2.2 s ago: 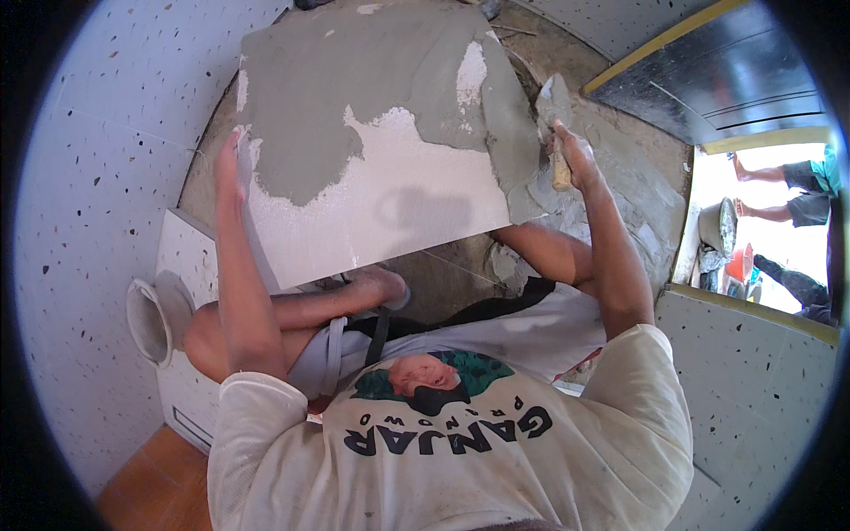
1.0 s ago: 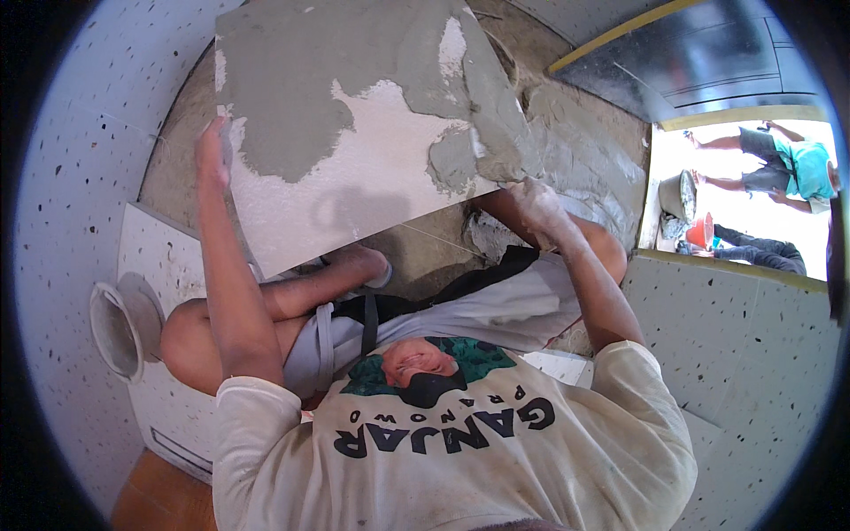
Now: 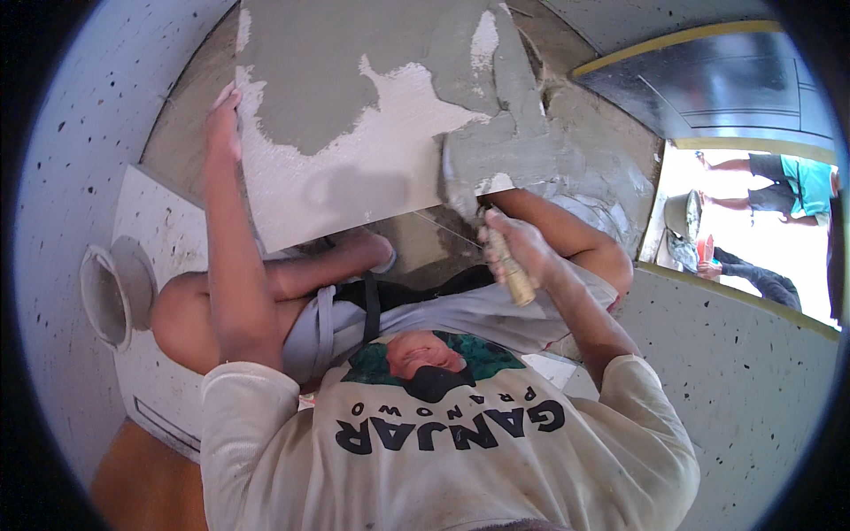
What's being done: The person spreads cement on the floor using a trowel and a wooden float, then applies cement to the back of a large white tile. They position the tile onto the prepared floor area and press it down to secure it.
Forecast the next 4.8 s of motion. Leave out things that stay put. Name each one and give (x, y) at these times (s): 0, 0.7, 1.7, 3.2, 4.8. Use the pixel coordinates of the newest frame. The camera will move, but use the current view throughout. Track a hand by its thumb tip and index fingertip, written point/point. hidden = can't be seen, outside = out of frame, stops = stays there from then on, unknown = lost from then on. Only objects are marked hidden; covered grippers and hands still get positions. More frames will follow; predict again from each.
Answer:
trowel with wooden handle: (483, 218) (346, 246) (486, 142) (392, 135) (516, 77)
right hand: (489, 214)/(485, 241) (347, 263)/(362, 260) (492, 132)/(484, 154) (396, 125)/(401, 153) (518, 79)/(523, 98)

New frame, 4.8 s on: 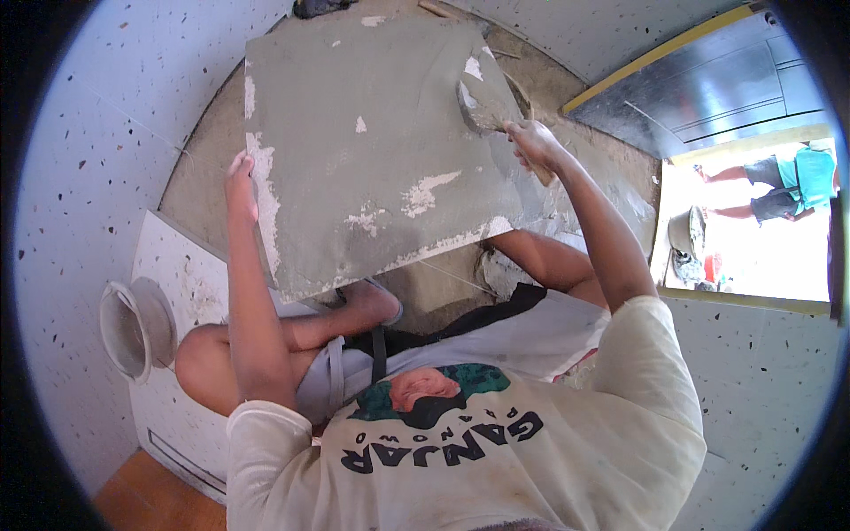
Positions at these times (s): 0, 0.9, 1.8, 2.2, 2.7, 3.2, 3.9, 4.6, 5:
large white speckled tile: (382, 139) (388, 140) (377, 132) (383, 140) (393, 149) (380, 148) (376, 147) (379, 162) (377, 72)
trowel with wooden handle: (505, 125) (547, 118) (329, 220) (380, 262) (557, 126) (537, 120) stops
left hand: (248, 159)/(254, 148) (252, 159)/(257, 147) (238, 153)/(266, 142) (239, 149)/(263, 143) (248, 150)/(264, 145) (231, 116)/(254, 116) (270, 111)/(281, 111) (251, 125)/(261, 122) (257, 25)/(273, 16)
right hand: (507, 126)/(514, 144) (545, 117)/(545, 131) (325, 217)/(346, 226) (386, 253)/(399, 262) (553, 130)/(564, 139) (538, 115)/(549, 113) (476, 264)/(479, 244) (518, 239)/(520, 219) (636, 204)/(653, 197)

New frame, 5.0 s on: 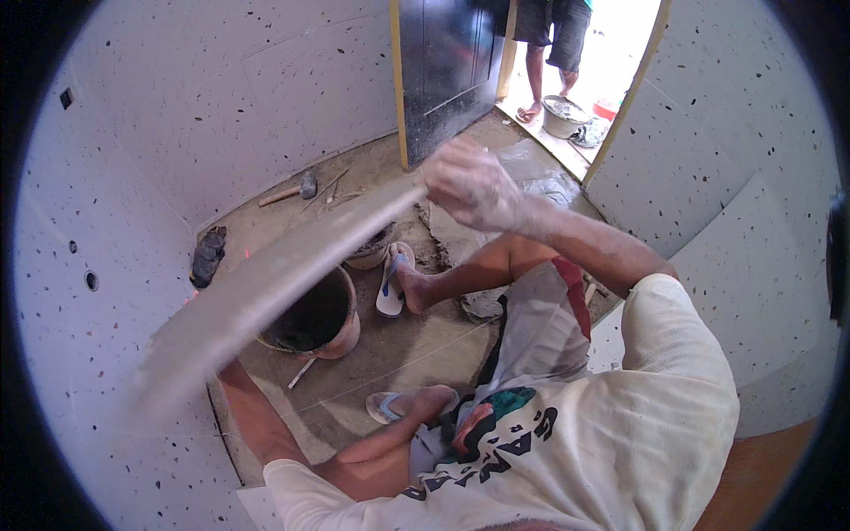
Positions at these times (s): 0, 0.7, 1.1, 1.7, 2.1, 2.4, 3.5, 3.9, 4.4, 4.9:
large white speckled tile: (272, 285) (416, 97) (499, 111) (527, 160) (540, 157) (533, 165) (531, 171) (529, 169) (528, 174) (545, 168)
left hand: (187, 315)/(189, 301) (224, 211)/(226, 198) (302, 149)/(301, 144) (398, 152)/(393, 160) (414, 171)/(399, 185) (419, 178)/(404, 192) (419, 181)/(407, 194) (419, 182)/(405, 193) (418, 186)/(404, 199) (424, 131)/(408, 127)

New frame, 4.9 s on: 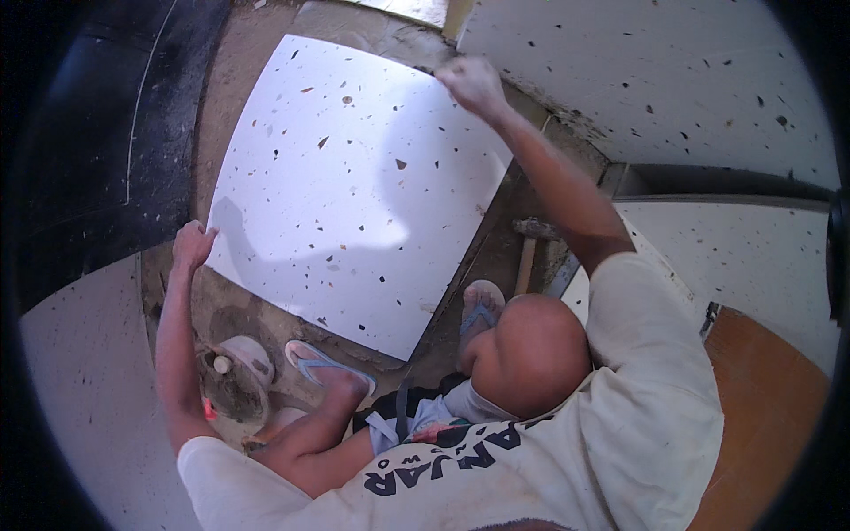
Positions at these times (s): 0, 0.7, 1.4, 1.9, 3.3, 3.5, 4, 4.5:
left hand: (215, 232)/(200, 235) (233, 161)/(220, 170) (232, 159)/(225, 176) (233, 162)/(228, 181) (233, 160)/(224, 178) (236, 159)/(226, 176) (233, 158)/(222, 172) (240, 164)/(220, 171)
right hand: (443, 79)/(446, 83) (477, 226)/(478, 234) (479, 221)/(482, 229) (480, 219)/(483, 226) (477, 221)/(481, 228) (481, 220)/(486, 225) (484, 221)/(485, 230) (490, 217)/(491, 225)

